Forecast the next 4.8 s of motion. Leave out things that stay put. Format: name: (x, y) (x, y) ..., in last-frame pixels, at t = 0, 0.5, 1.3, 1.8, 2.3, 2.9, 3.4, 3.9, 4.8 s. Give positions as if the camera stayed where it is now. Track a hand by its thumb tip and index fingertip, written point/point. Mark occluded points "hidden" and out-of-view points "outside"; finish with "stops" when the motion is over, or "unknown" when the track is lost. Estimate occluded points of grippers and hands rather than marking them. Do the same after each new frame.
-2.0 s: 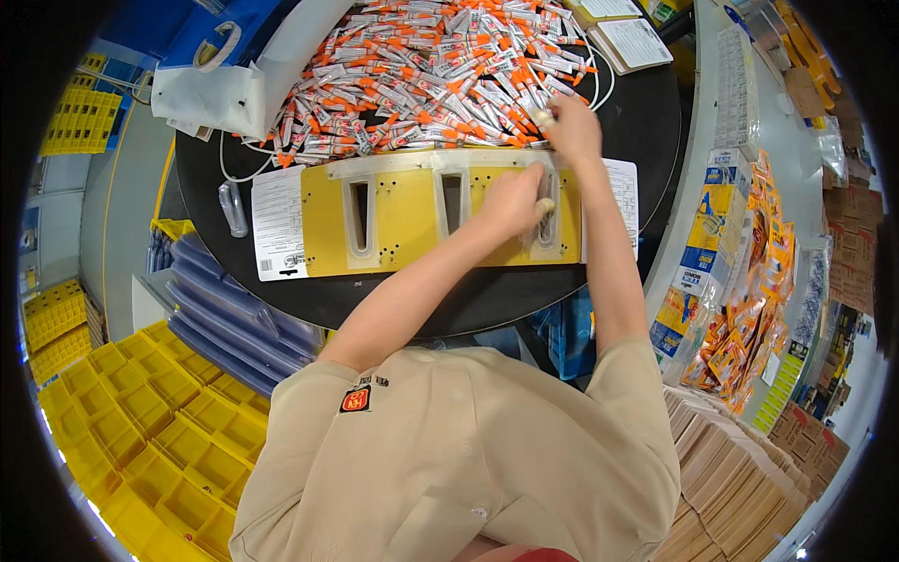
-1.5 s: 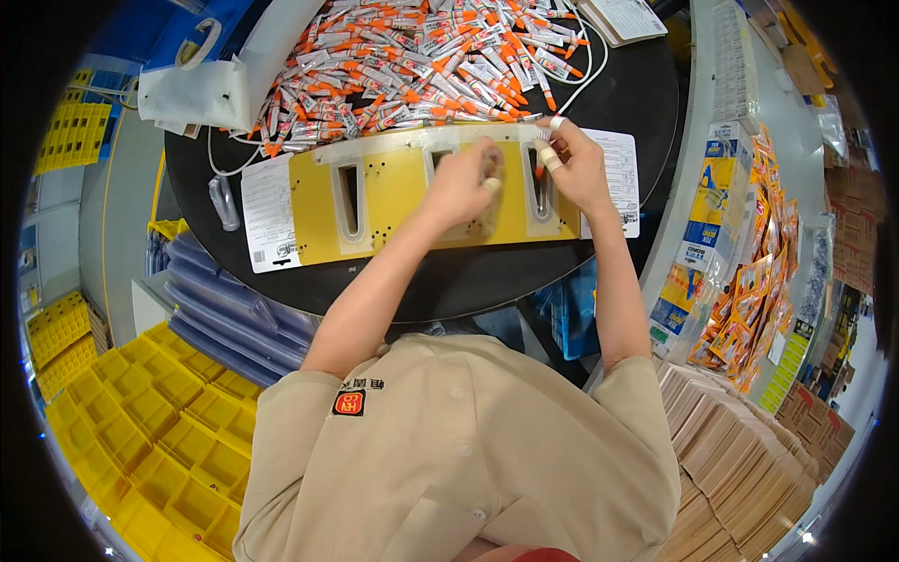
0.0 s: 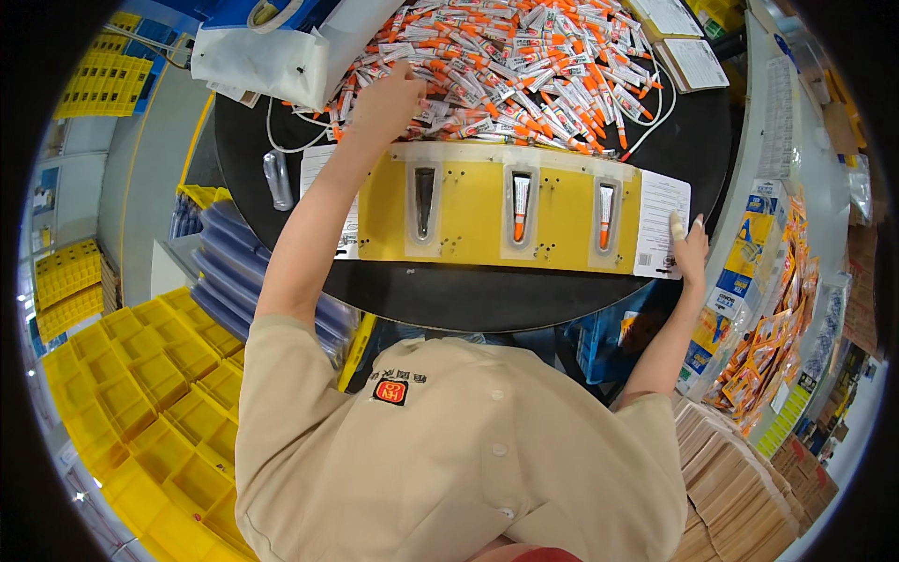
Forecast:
round black turntable: (475, 119) (475, 119) (475, 119) (471, 117) (479, 107) (472, 100) (478, 108) stops
yellow three-slot jig: (506, 207) (506, 207) (506, 207) (499, 205) (369, 190) (571, 182) (499, 198) stops
white printed backing card: hidden (679, 225) (496, 222) (496, 222) (496, 222) hidden hidden hidden hidden
white printed backing card: hidden (689, 229) (592, 233) (582, 227) (582, 227) hidden hidden hidden hidden
white printed backing card: hidden hidden hidden hidden (684, 65) (684, 65) (684, 65) (483, 197) hidden
white printed backing card: hidden hidden hidden hidden hidden (649, 176) (649, 176) (507, 210) hidden
orange-capped glue tube: (416, 87) (427, 196) hidden hidden hidden hidden hidden hidden hidden
clear plastic blister shells: hidden hidden hidden hidden hidden (394, 278) (304, 233) (305, 220) (602, 210)
left hand: (412, 106)/(420, 92) (377, 194)/(351, 183) (379, 215)/(364, 188) (460, 237)/(463, 190) (398, 181)/(399, 156) (394, 261)/(400, 257) (296, 202)/(306, 211) (283, 177)/(299, 179) (611, 207)/(593, 186)
right hand: (676, 213)/(698, 210) (703, 226)/(710, 223) (608, 231)/(620, 205) (709, 194)/(704, 207) (592, 296)/(583, 299) (659, 254)/(656, 256) (577, 287)/(613, 280) (485, 260)/(465, 241) (629, 114)/(634, 100)

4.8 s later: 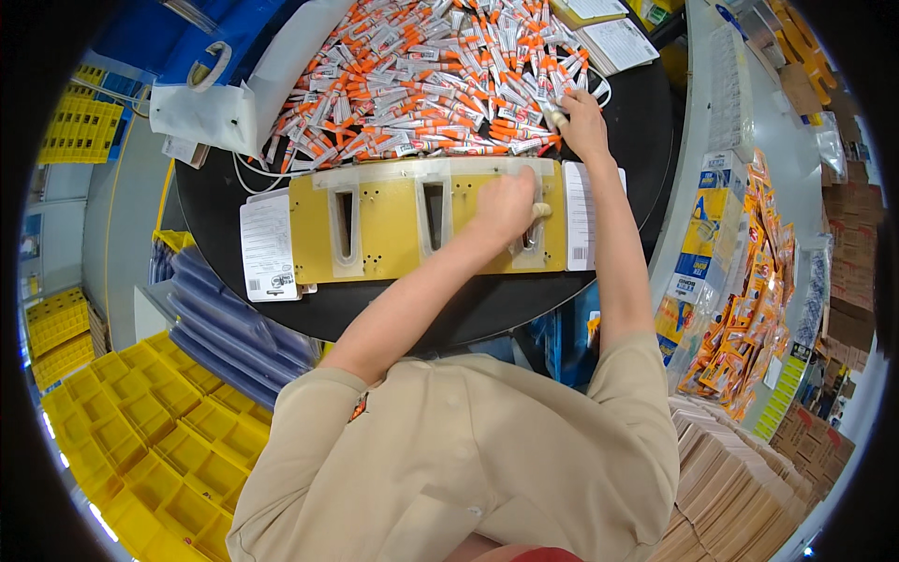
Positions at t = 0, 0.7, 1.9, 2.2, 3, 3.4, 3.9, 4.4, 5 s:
yellow three-slot jig: (430, 218) (430, 218) (430, 218) (430, 218) (430, 218) (430, 218) (435, 211) (304, 170) (510, 196)
white printed backing card: hidden hidden hidden (605, 209) (413, 232) (412, 231) (412, 231) (412, 231) hidden
white printed backing card: hidden hidden hidden (606, 211) (433, 231) (505, 227) (494, 233) (494, 233) hidden
orange-capped glue tube: (556, 112) (528, 212) (528, 212) (528, 212) (528, 212) hidden hidden hidden hidden
orange-capped glue tube: hidden (522, 127) (438, 227) (438, 227) hidden hidden hidden hidden hidden
orange-capped glue tube: hidden hidden (357, 178) (353, 221) hidden hidden hidden hidden hidden
clear plastic blister shells: (531, 214) (439, 214) (349, 227) (349, 227) hidden hidden hidden hidden hidden
left hand: (543, 209)/(521, 191) (459, 209)/(421, 190) (355, 191)/(344, 176) (332, 224)/(303, 209) (316, 239)/(294, 203) (354, 234)/(340, 195) (437, 257)/(433, 205) (276, 305)/(259, 298) (265, 338)/(261, 342)
right hand: (556, 113)/(559, 97) (522, 121)/(526, 112) (549, 206)/(568, 179) (625, 206)/(641, 195) (485, 210)/(496, 188) (523, 224)/(530, 192) (648, 198)/(653, 213) (537, 313)/(525, 322) (610, 251)/(606, 257)

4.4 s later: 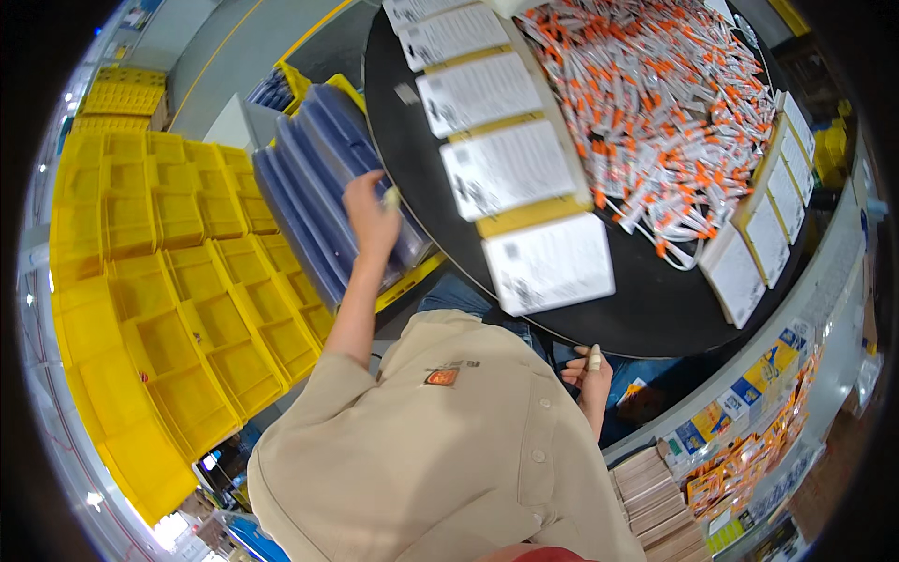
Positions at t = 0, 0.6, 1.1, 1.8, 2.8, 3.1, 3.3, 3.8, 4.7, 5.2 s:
round black turntable: (618, 140) (593, 118) (598, 125) stops
yellow three-slot jig: (492, 91) (648, 235) (589, 208) stops
white printed backing card: (767, 239) (767, 239) (767, 239) (510, 162) hidden hidden hidden hidden hidden hidden
white printed backing card: (787, 197) (787, 197) (787, 197) (490, 171) hidden hidden hidden hidden hidden hidden
white printed backing card: (796, 159) (796, 159) (796, 159) (472, 178) hidden hidden hidden hidden hidden hidden
white printed backing card: hidden hidden hidden hidden hidden hidden hidden hidden (716, 294) (669, 252)
orange-capped glue tube: hidden hidden hidden hidden (700, 240) (670, 261) (670, 261) (670, 261) (670, 261) hidden
orange-capped glue tube: hidden hidden hidden hidden hidden (697, 210) (687, 199) (605, 217) stops
orange-capped glue tube: hidden hidden hidden hidden hidden hidden hidden hidden (538, 66) (532, 158)
clear plastic blister shells: hidden (350, 213) (309, 210) (450, 163) (645, 242) (607, 217) (604, 211) (527, 167) stops
left hand: (392, 190)/(381, 174) (347, 214)/(340, 215) (318, 201)/(307, 206) (452, 153)/(463, 109) (648, 251)/(649, 214) (617, 219)/(609, 185) (607, 210)/(588, 174) (540, 165)/(528, 130) (540, 79)/(535, 69) (531, 180)/(526, 157)
right hand: (608, 346)/(591, 347) (691, 334)/(681, 336) (606, 324)/(634, 342) (506, 225)/(494, 206) (718, 232)/(719, 218) (698, 212)/(703, 204) (691, 200)/(694, 197) (616, 198)/(618, 184) (730, 300)/(739, 303) (713, 279)/(714, 282)

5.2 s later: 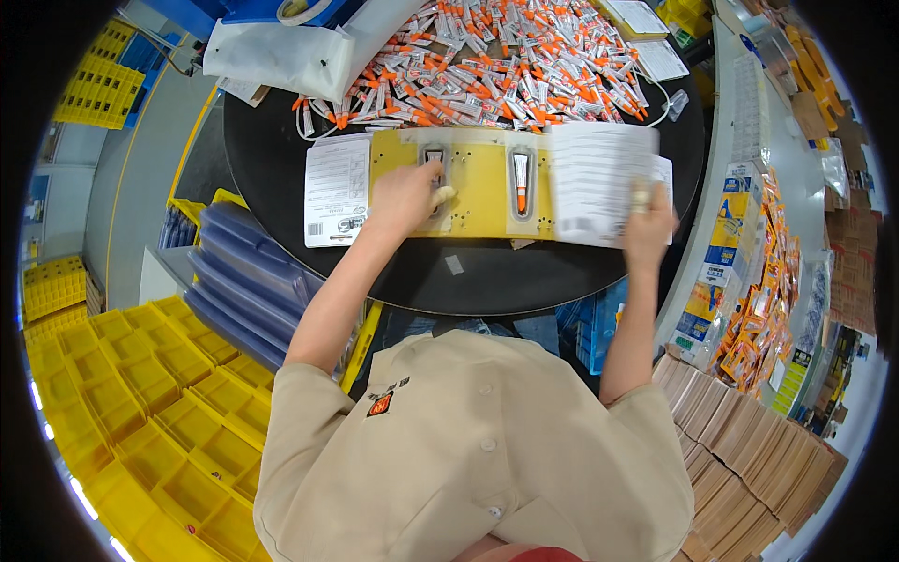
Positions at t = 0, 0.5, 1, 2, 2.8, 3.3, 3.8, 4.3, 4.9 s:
yellow three-slot jig: (506, 184) (506, 184) (492, 198) (305, 101) hidden hidden hidden hidden hidden
white printed backing card: hidden hidden hidden (654, 124) (654, 124) (501, 186) (444, 179) (465, 98) hidden
white printed backing card: hidden hidden hidden (674, 92) (674, 92) (484, 221) (445, 194) (468, 109) hidden
white printed backing card: hidden (332, 195) (417, 196) (294, 87) hidden hidden hidden hidden hidden
white printed backing card: (590, 183) (499, 197) (499, 197) hidden hidden hidden hidden hidden hidden
white printed backing card: (615, 187) (582, 191) (579, 202) (579, 202) hidden hidden hidden hidden hidden
clear plastic blister shells: hidden hidden hidden (492, 282) (309, 253) (324, 205) (638, 245) (645, 252) (600, 194)
left hand: (444, 190)/(429, 172) (315, 188)/(296, 182) (422, 217)/(411, 165) (507, 283)/(503, 278) (326, 225)/(321, 229) (328, 183)/(326, 175) (621, 268)/(647, 242) (628, 269)/(648, 245) (596, 197)/(576, 173)
right hand: (639, 183)/(642, 185) (604, 193)/(612, 171) (673, 172)/(687, 171) (655, 242)/(656, 236) (581, 265)/(628, 258) (514, 238)/(508, 216) (501, 226)/(485, 190) (516, 142)/(511, 141) (591, 117)/(594, 117)

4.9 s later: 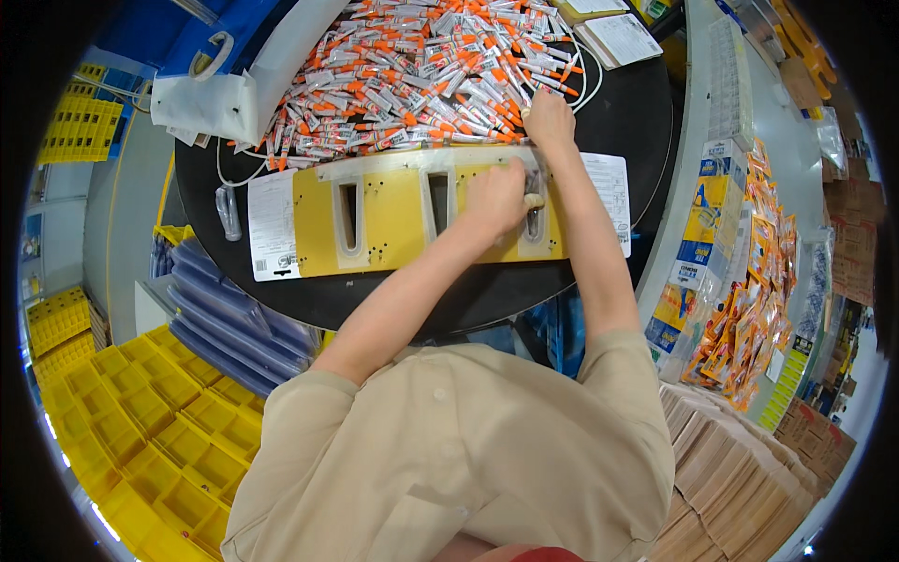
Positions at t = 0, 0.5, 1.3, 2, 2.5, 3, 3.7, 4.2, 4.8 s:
white printed backing card: hidden hidden hidden hidden hidden (588, 201) (407, 229) stops
white printed backing card: hidden hidden hidden hidden hidden (614, 194) (505, 217) (487, 226) (487, 226)
orange-capped glue tube: (534, 105) (539, 193) hidden hidden (542, 200) (542, 200) hidden hidden hidden
orange-capped glue tube: hidden hidden hidden (472, 112) (447, 203) (447, 203) hidden hidden hidden
orange-capped glue tube: hidden hidden hidden (381, 89) (362, 203) (369, 205) hidden hidden hidden
clear plastic blister shells: (532, 200) (447, 211) (351, 216) (351, 217) (351, 217) (351, 217) hidden hidden hidden
left hand: (535, 200)/(510, 176) (468, 198)/(455, 180) (371, 201)/(355, 191) (366, 105)/(379, 95) (364, 220)/(341, 198) (278, 215)/(245, 213) (325, 234)/(308, 192) (415, 253)/(408, 201) (374, 249)/(369, 222)
right hand: (531, 108)/(536, 107) (528, 175)/(543, 147) (517, 185)/(554, 160) (463, 113)/(470, 100) (626, 194)/(658, 198) (631, 220)/(638, 211) (531, 225)/(544, 195) (648, 198)/(643, 215) (548, 281)/(533, 276)

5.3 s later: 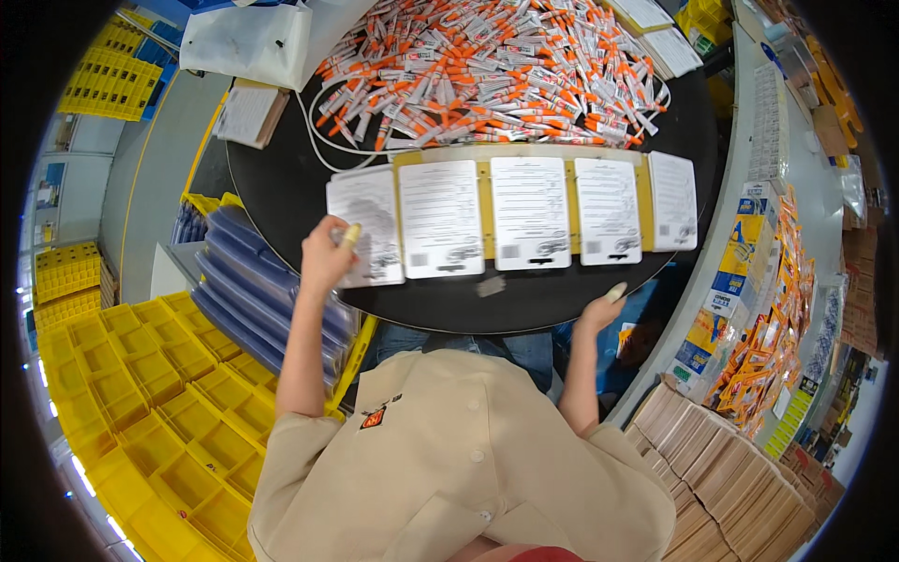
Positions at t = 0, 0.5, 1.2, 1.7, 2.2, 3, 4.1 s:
white printed backing card: (441, 218) (441, 218) (524, 127) hidden hidden hidden hidden
white printed backing card: (531, 212) (531, 212) (530, 128) hidden hidden hidden hidden
white printed backing card: (608, 211) (587, 220) (537, 133) hidden hidden hidden hidden
orange-capped glue tube: hidden hidden hidden (632, 133) (615, 190) (598, 217) (598, 217)
orange-capped glue tube: hidden hidden hidden hidden hidden (565, 144) (512, 203)
clear plastic blister shells: (344, 246) (285, 229) (564, 270) (588, 214) (569, 204) (462, 200) (422, 197)
left hand: (357, 228)/(349, 233) (289, 196)/(290, 189) (555, 278)/(575, 244) (592, 217)/(579, 194) (590, 214)/(566, 183) (474, 198)/(465, 176) (430, 137)/(421, 130)
right hand: (623, 283)/(617, 287) (569, 265)/(575, 235) (561, 186)/(563, 181) (637, 126)/(639, 111) (632, 181)/(634, 157) (557, 143)/(567, 118) (673, 223)/(683, 220)

